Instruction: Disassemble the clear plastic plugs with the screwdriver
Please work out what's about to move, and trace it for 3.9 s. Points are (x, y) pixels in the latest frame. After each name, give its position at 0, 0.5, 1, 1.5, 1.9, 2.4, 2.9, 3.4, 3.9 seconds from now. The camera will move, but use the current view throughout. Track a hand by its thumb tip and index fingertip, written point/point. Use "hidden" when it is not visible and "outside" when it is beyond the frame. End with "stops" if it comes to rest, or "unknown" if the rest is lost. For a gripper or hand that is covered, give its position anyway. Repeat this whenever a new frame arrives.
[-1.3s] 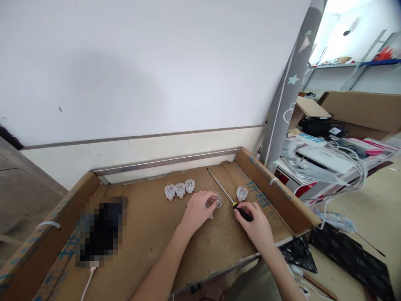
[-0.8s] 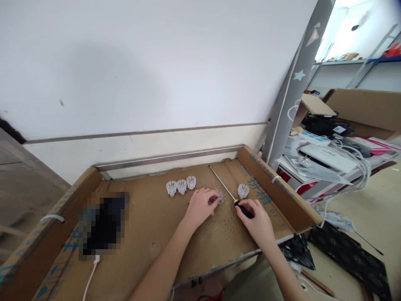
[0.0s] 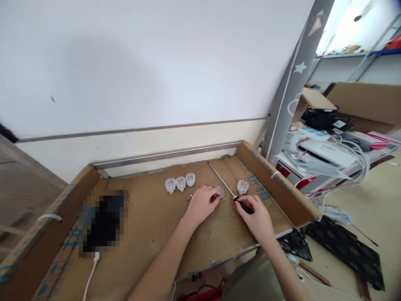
black and yellow screwdriver: (234, 197) (233, 198) (278, 187) (263, 173) (258, 171) (255, 170) (237, 163) (220, 157) (229, 157)
right hand: (238, 203)/(239, 202) (237, 211)/(237, 202) (285, 168)/(294, 167) (282, 134)/(281, 145) (272, 136)/(275, 144) (268, 132)/(274, 141) unknown

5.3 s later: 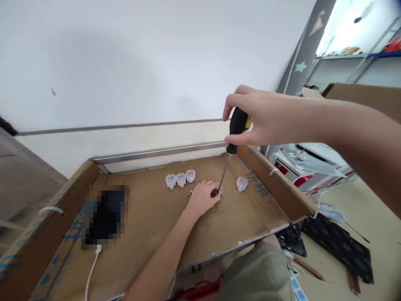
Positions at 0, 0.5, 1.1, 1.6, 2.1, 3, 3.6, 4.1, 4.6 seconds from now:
black and yellow screwdriver: (232, 149) (235, 149) (226, 151) (256, 155) (253, 155) (243, 150) (244, 148) (242, 150) (239, 155)
right hand: (227, 138)/(234, 127) (228, 138)/(237, 124) (218, 138)/(220, 123) (260, 110)/(267, 126) (256, 114)/(262, 130) (234, 127)/(243, 118) (247, 137)/(247, 121) (238, 138)/(245, 122) (251, 146)/(240, 127)

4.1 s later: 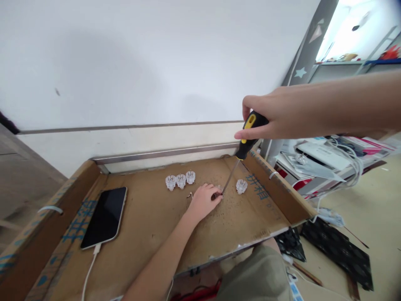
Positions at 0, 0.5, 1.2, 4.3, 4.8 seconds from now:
black and yellow screwdriver: (242, 151) (239, 156) (238, 156) (230, 196) (230, 196)
clear plastic plug cover: (219, 191) (219, 190) (220, 192) (197, 169) (197, 170)
left hand: (222, 196)/(222, 197) (222, 196)/(221, 196) (222, 196)/(221, 197) (202, 175)/(202, 171) (201, 174)/(202, 171)
right hand: (239, 140)/(246, 124) (252, 148)/(241, 129) (242, 145)/(234, 127) unknown

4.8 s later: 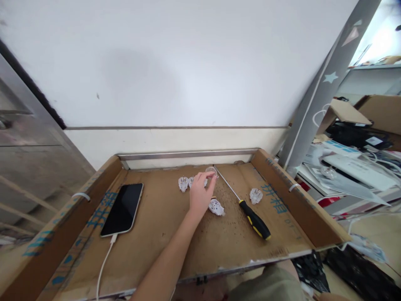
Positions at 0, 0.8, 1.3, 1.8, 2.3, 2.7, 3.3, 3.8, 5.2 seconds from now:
clear plastic plug cover: (211, 173) (215, 179) (220, 182) (219, 181) (214, 184) (212, 189) (212, 190) (213, 188) (213, 187)
small metal plug contact: hidden hidden hidden (205, 197) (206, 183) (208, 184) hidden hidden hidden
left hand: (214, 177)/(215, 175) (220, 182)/(220, 172) (201, 198)/(205, 197) (203, 195)/(204, 197) (203, 184)/(203, 183) (205, 185)/(208, 182) (207, 186)/(211, 183) (207, 187)/(213, 179) (206, 186)/(209, 181)

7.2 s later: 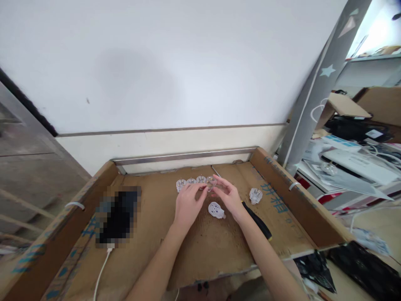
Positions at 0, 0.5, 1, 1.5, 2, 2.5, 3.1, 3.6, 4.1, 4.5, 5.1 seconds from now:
clear plastic plug cover: (212, 186) (211, 183) (211, 183) (211, 185) (210, 187) (212, 191) (212, 191) (207, 194) stops
right hand: (212, 188)/(212, 176) (215, 183)/(214, 179) (214, 184)/(213, 180) (215, 183)/(214, 180) (212, 186)/(212, 182) (214, 183)/(211, 182) (214, 184)/(212, 181) (210, 188)/(208, 187) stops

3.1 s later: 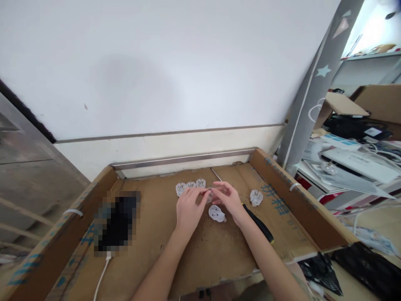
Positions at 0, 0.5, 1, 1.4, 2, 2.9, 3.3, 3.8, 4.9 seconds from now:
left hand: (208, 194)/(207, 194) (203, 190)/(202, 187) (206, 191)/(205, 190) (205, 193)/(208, 191) (204, 193)/(207, 192) (205, 195)/(209, 194) (207, 194)/(207, 191) (207, 196)/(208, 194) (205, 192)/(205, 187)
right hand: (214, 188)/(212, 185) (210, 192)/(208, 191) (210, 191)/(207, 192) (210, 191)/(209, 191) (210, 192)/(209, 192) (211, 191)/(208, 191) (210, 191)/(208, 192) (216, 187)/(215, 183) (215, 187)/(212, 183)

